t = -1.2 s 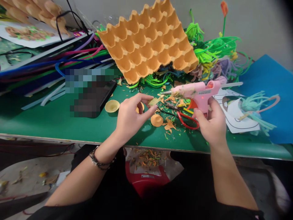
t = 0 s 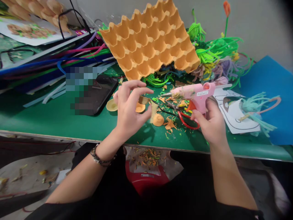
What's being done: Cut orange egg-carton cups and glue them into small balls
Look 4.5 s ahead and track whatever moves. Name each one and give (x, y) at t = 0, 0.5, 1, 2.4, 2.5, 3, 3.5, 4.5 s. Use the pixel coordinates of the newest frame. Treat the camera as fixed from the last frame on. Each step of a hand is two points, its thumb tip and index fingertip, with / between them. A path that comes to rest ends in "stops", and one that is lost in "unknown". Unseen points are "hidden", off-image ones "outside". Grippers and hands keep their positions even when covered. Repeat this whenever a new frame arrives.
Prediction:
left hand: (150, 103)/(153, 94) (164, 121)/(162, 94) (155, 100)/(154, 99) (156, 102)/(155, 96) (157, 102)/(156, 98) (155, 100)/(155, 102) (152, 99)/(152, 99) (156, 102)/(156, 105)

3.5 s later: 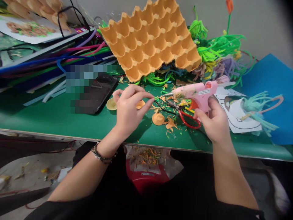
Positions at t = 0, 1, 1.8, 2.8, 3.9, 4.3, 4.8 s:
pink hot glue gun: (199, 93) (194, 94) (200, 93) (203, 91) (197, 94) (191, 96) (191, 95)
left hand: (152, 97)/(153, 98) (157, 100)/(156, 104) (154, 99)/(154, 103) (149, 122)/(148, 115) (148, 119)/(145, 113) (147, 115)/(144, 116) (149, 117)/(145, 117)
right hand: (195, 109)/(197, 99) (191, 110)/(192, 103) (196, 108)/(198, 99) (197, 107)/(200, 98) (195, 107)/(198, 98) (193, 108)/(194, 99) (193, 107)/(195, 100)

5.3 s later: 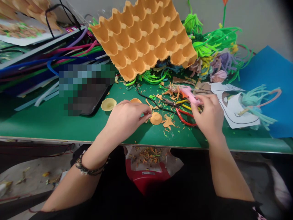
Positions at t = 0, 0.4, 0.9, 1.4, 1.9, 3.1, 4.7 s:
small egg-carton scrap: (151, 112) (158, 117) (157, 115) (148, 123) stops
black smartphone: (90, 96) (90, 96) (90, 96) (90, 96) (90, 96) (96, 88) (92, 94)
left hand: (149, 116)/(147, 116) (155, 118)/(156, 118) (154, 118)/(156, 118) (150, 114)/(151, 115) (154, 116)/(151, 118) (109, 96)/(90, 80) (84, 100)/(75, 83)
right hand: (192, 103)/(194, 98) (161, 120)/(162, 116) (159, 118)/(157, 117) (170, 113)/(167, 113) (167, 113)/(164, 115) (171, 110)/(167, 111) (188, 112)/(183, 113)

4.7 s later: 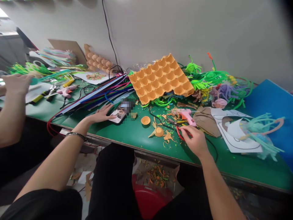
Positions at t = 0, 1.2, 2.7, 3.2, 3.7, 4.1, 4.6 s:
right hand: (182, 130)/(179, 130) (183, 127)/(181, 127) (184, 128)/(182, 128) (184, 128)/(182, 128) (186, 127)/(183, 126) stops

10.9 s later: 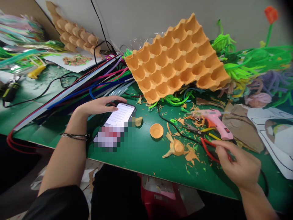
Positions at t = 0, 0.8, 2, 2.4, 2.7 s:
left hand: (119, 108)/(125, 102) (120, 109)/(125, 102) (114, 118)/(116, 97) (117, 118)/(115, 98) (116, 118)/(115, 98)
right hand: (219, 145)/(212, 143) (218, 145)/(212, 143) (215, 139)/(207, 136) stops

